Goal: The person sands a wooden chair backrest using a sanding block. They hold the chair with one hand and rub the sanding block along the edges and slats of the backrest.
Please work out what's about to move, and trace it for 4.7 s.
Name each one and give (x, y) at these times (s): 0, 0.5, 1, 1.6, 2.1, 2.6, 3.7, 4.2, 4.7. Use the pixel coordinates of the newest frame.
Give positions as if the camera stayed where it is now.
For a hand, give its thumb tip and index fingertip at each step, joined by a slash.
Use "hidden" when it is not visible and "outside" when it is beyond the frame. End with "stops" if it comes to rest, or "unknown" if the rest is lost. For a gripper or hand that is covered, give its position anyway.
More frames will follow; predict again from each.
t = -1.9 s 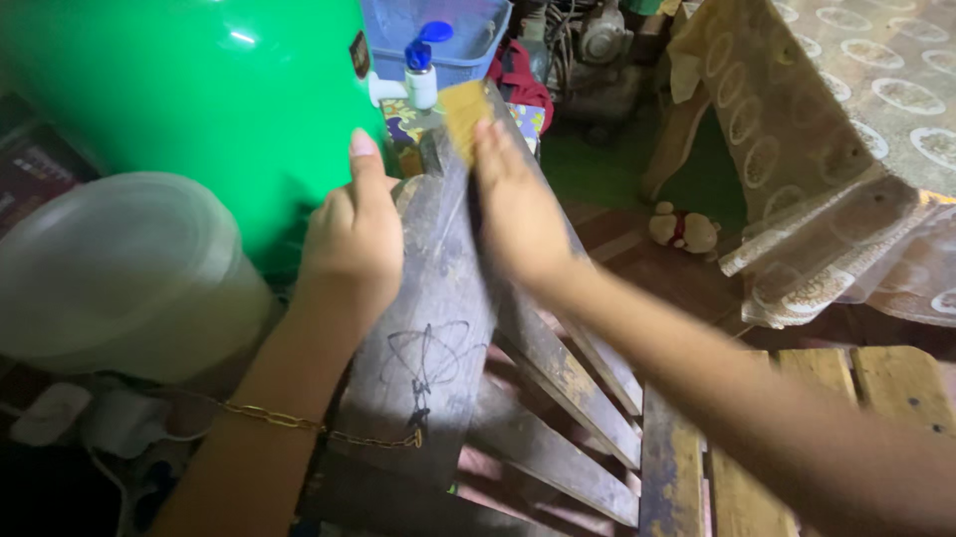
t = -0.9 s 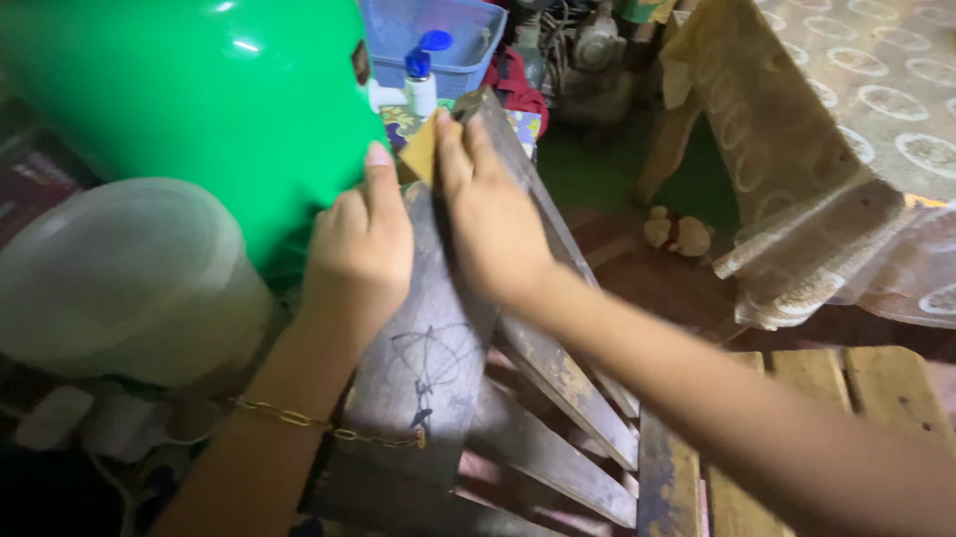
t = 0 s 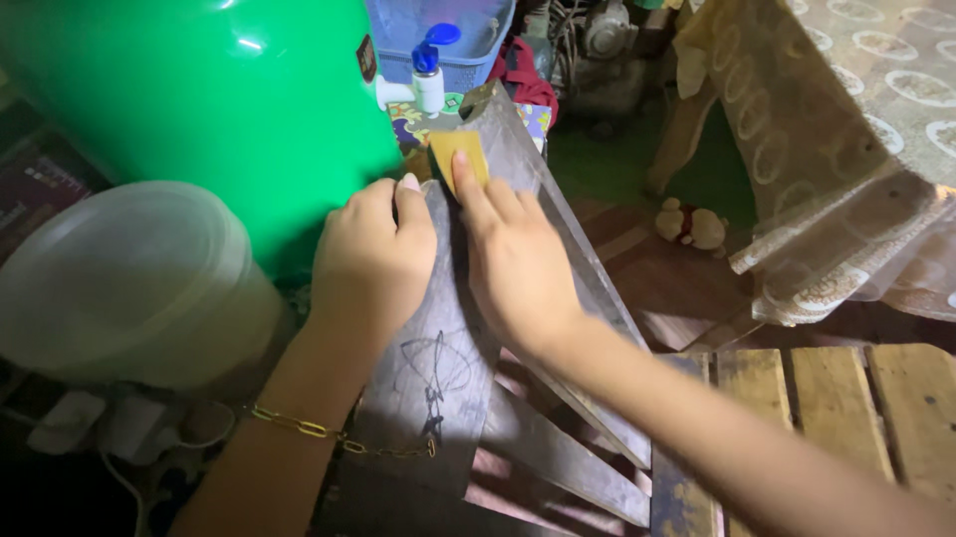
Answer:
yellow sandpaper piece: (457, 161) (466, 155) (468, 143) (460, 170) (463, 188) (479, 154) (460, 213) (458, 206) (432, 206)
left hand: (414, 180)/(411, 218) (413, 192)/(405, 208) (415, 193)/(407, 210) (426, 201)/(416, 149) (420, 191)/(414, 151) (425, 209)/(419, 189) (431, 196)/(430, 166) (382, 161)/(364, 118) (358, 136)/(357, 122)
right hand: (491, 241)/(470, 165) (479, 214)/(462, 144) (479, 202)/(465, 132) (484, 241)/(461, 165) (495, 246)/(461, 168) (496, 213)/(471, 146) (479, 278)/(448, 200) (492, 293)/(451, 221) (455, 290)/(415, 212)

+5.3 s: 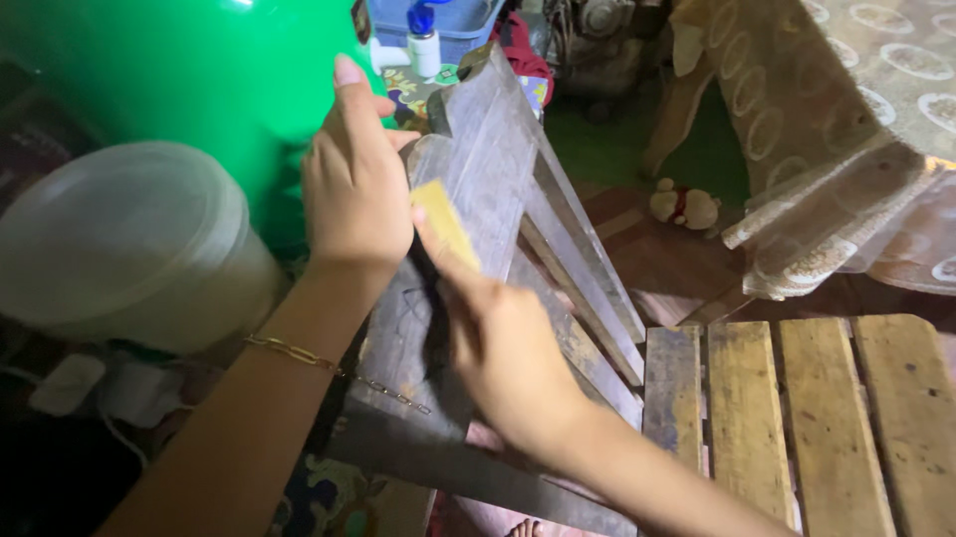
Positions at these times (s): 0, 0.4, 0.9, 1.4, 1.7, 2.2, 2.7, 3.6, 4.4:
yellow sandpaper piece: (441, 221) (458, 148) (480, 115) (472, 113) (480, 101) (511, 82) (491, 43) (444, 156) (441, 203)
left hand: (346, 84)/(385, 103) (396, 122)/(400, 117) (369, 94)/(406, 116) (397, 132)/(378, 85) (405, 139)/(405, 166) (448, 166)/(426, 175) (459, 195)/(426, 158) (415, 151)/(393, 95) (344, 96)/(389, 95)
right hand: (461, 309)/(427, 227) (486, 200)/(460, 137) (509, 174)/(492, 124) (508, 178)/(485, 134) (513, 162)/(487, 121) (527, 116)/(512, 91) (512, 89)/(498, 72) (496, 251)/(462, 179) (489, 313)/(441, 226)

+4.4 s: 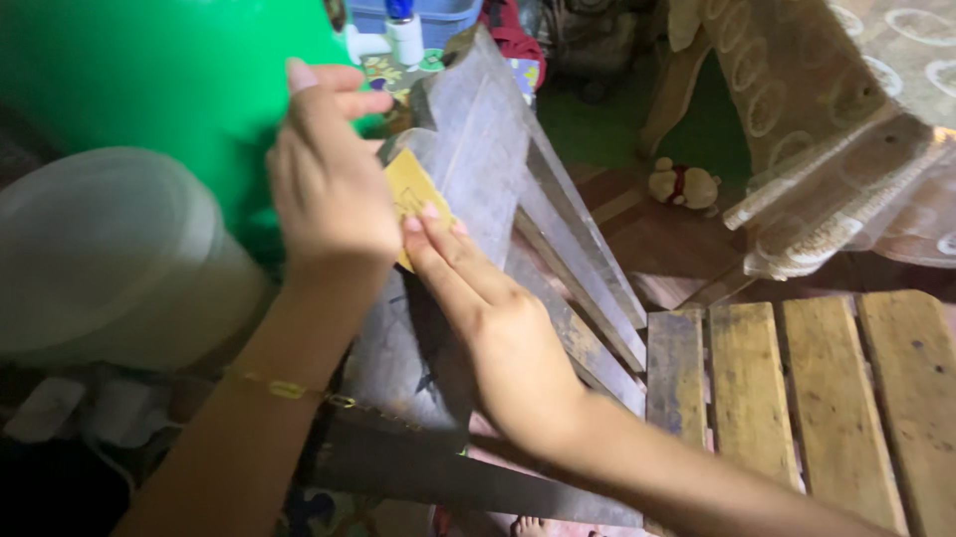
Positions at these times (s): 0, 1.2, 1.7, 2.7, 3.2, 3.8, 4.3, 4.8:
yellow sandpaper piece: (417, 201) (419, 177) (447, 85) (484, 38) (478, 38) (449, 126) (446, 47) (498, 49)
left hand: (304, 89)/(358, 87) (274, 89)/(338, 101) (287, 86)/(356, 102) (378, 100)/(374, 90) (433, 151)/(408, 106) (415, 153)/(401, 109) (426, 148)/(400, 96) (431, 151)/(415, 102)
right hand: (473, 314)/(418, 226) (484, 284)/(443, 199) (499, 165)/(457, 96) (521, 96)/(485, 28) (513, 106)/(481, 42) (473, 217)/(457, 142) (484, 116)/(450, 62) (528, 128)/(507, 64)

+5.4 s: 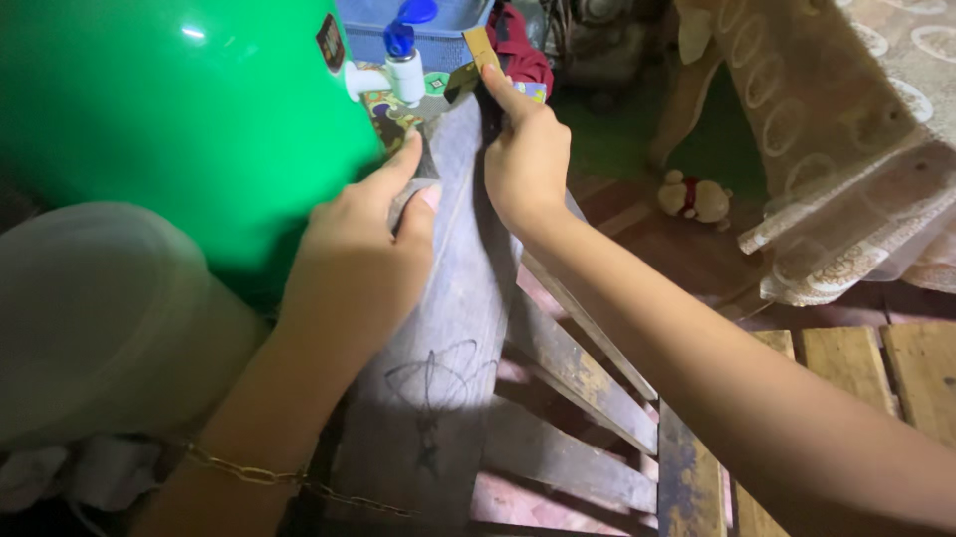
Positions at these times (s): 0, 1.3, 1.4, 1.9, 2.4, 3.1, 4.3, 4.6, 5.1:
yellow sandpaper piece: (482, 54) (492, 96) (533, 142) (488, 89) (485, 48) (501, 85) (578, 182) (508, 72) (490, 104)
left hand: (432, 194)/(413, 142) (429, 185)/(410, 129) (423, 188)/(410, 136) (424, 182)/(407, 126) (425, 180)/(416, 131) (418, 184)/(403, 159) (425, 182)/(415, 162) (458, 220)/(412, 161) (409, 189)/(410, 130)
right hand: (518, 134)/(491, 68) (542, 175)/(513, 115) (571, 212)/(546, 155) (535, 170)/(505, 123) (522, 117)/(501, 83) (542, 160)/(521, 120) (598, 235)/(585, 192) (539, 133)/(518, 86) (527, 172)/(497, 132)

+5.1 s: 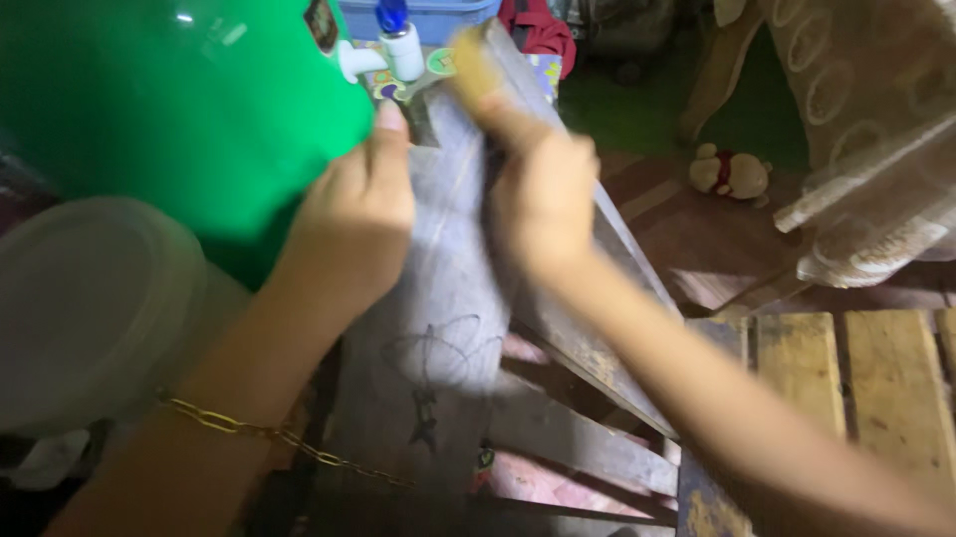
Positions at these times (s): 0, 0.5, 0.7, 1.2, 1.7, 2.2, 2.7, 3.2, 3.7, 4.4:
yellow sandpaper piece: (478, 75) (496, 20) (404, 192) (420, 102) (482, 67) (528, 88) (486, 230) (532, 160) (513, 119) (558, 200)
left hand: (394, 171)/(390, 106) (380, 147)/(353, 73) (338, 133)/(275, 56) (301, 95)/(337, 116) (423, 163)/(363, 158) (412, 136)/(392, 167) (417, 137)/(398, 157) (418, 143)/(396, 156) (420, 146)/(395, 170) (420, 154)/(394, 194)
right hand: (522, 147)/(487, 104) (540, 92)/(501, 35) (479, 260)/(428, 199) (466, 201)/(435, 125) (508, 123)/(487, 66) (528, 138)/(522, 93) (510, 307)/(492, 236) (532, 220)/(530, 179) (548, 179)/(527, 129) (577, 275)/(570, 206)

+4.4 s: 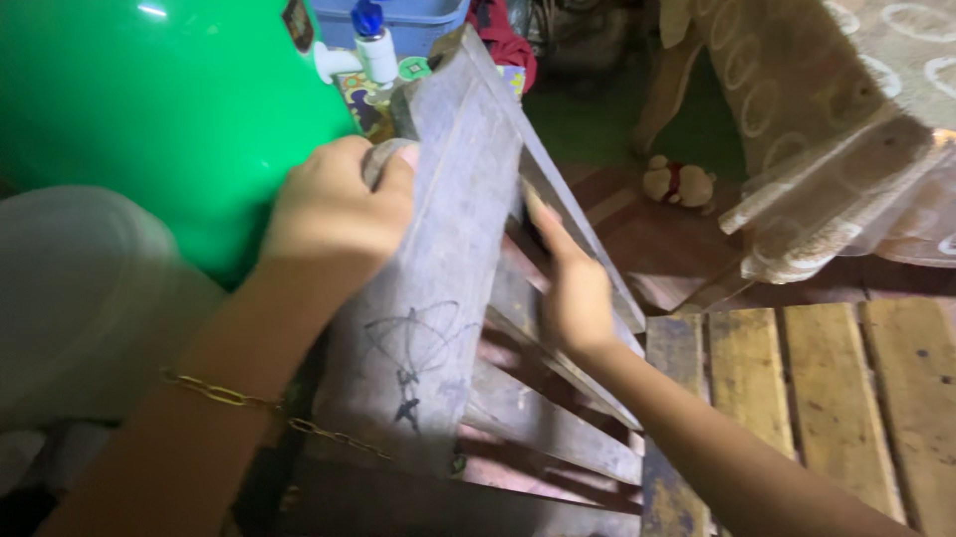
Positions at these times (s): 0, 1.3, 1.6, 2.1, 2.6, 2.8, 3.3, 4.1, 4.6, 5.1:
yellow sandpaper piece: (532, 201) (567, 256) (486, 164) (455, 128) (518, 175) (511, 163) (509, 175) (581, 284) (553, 240) (450, 76)
left hand: (408, 154)/(382, 192) (409, 153)/(382, 193) (410, 153)/(381, 184) (402, 155)/(374, 189) (402, 153)/(376, 184) (403, 154)/(377, 186) (404, 153)/(375, 186) (400, 150)/(372, 176) (402, 148)/(374, 175) (390, 160)/(379, 142)
right hand: (550, 270)/(544, 206) (576, 294)/(567, 243) (507, 215)/(497, 168) (496, 204)/(479, 143) (533, 251)/(530, 182) (539, 224)/(528, 184) (540, 230)/(527, 194) (571, 312)/(572, 289) (573, 282)/(560, 242) (497, 145)/(465, 87)

